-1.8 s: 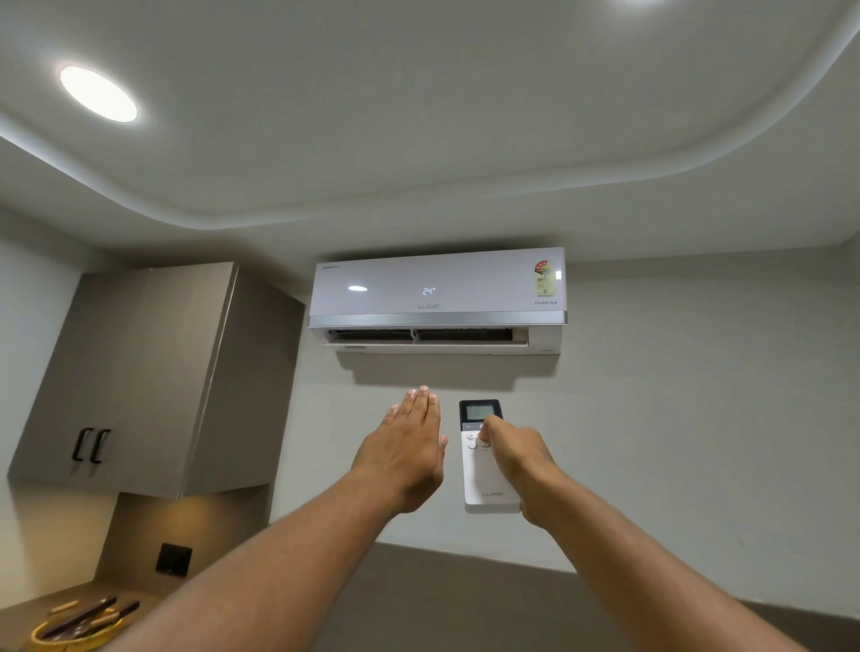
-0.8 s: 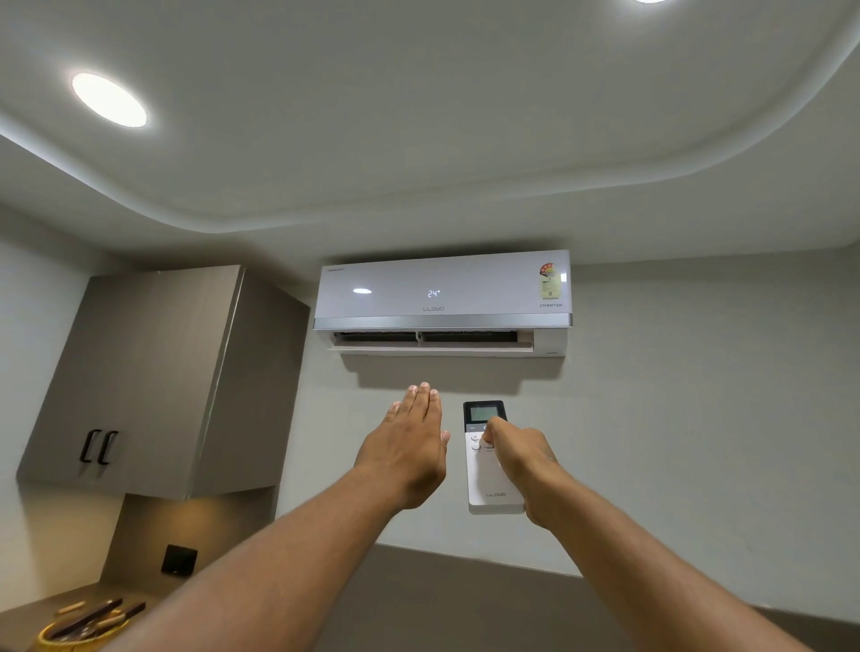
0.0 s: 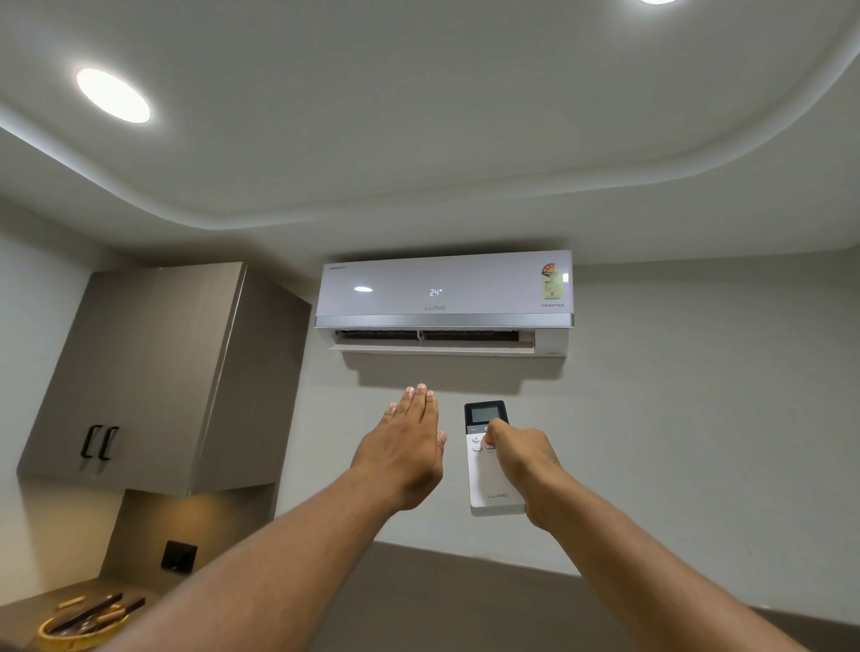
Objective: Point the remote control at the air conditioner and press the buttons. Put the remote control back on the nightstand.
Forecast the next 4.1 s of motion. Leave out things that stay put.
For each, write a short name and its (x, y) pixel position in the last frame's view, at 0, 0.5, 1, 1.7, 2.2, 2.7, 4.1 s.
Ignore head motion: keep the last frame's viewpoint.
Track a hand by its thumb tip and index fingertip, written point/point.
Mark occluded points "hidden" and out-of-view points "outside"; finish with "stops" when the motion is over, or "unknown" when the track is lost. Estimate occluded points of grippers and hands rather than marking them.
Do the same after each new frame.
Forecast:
white and black air conditioner remote: (490, 457) (489, 456) (495, 454) (497, 456) (573, 473) outside hidden
left hand: (440, 429)/(429, 386) (438, 430)/(428, 389) (441, 432)/(431, 389) (447, 431)/(437, 390) (517, 440)/(502, 402) outside unknown
right hand: (492, 437)/(486, 451) (489, 439)/(482, 452) (488, 436)/(483, 451) (467, 433)/(490, 444) (538, 455)/(559, 460) outside unknown

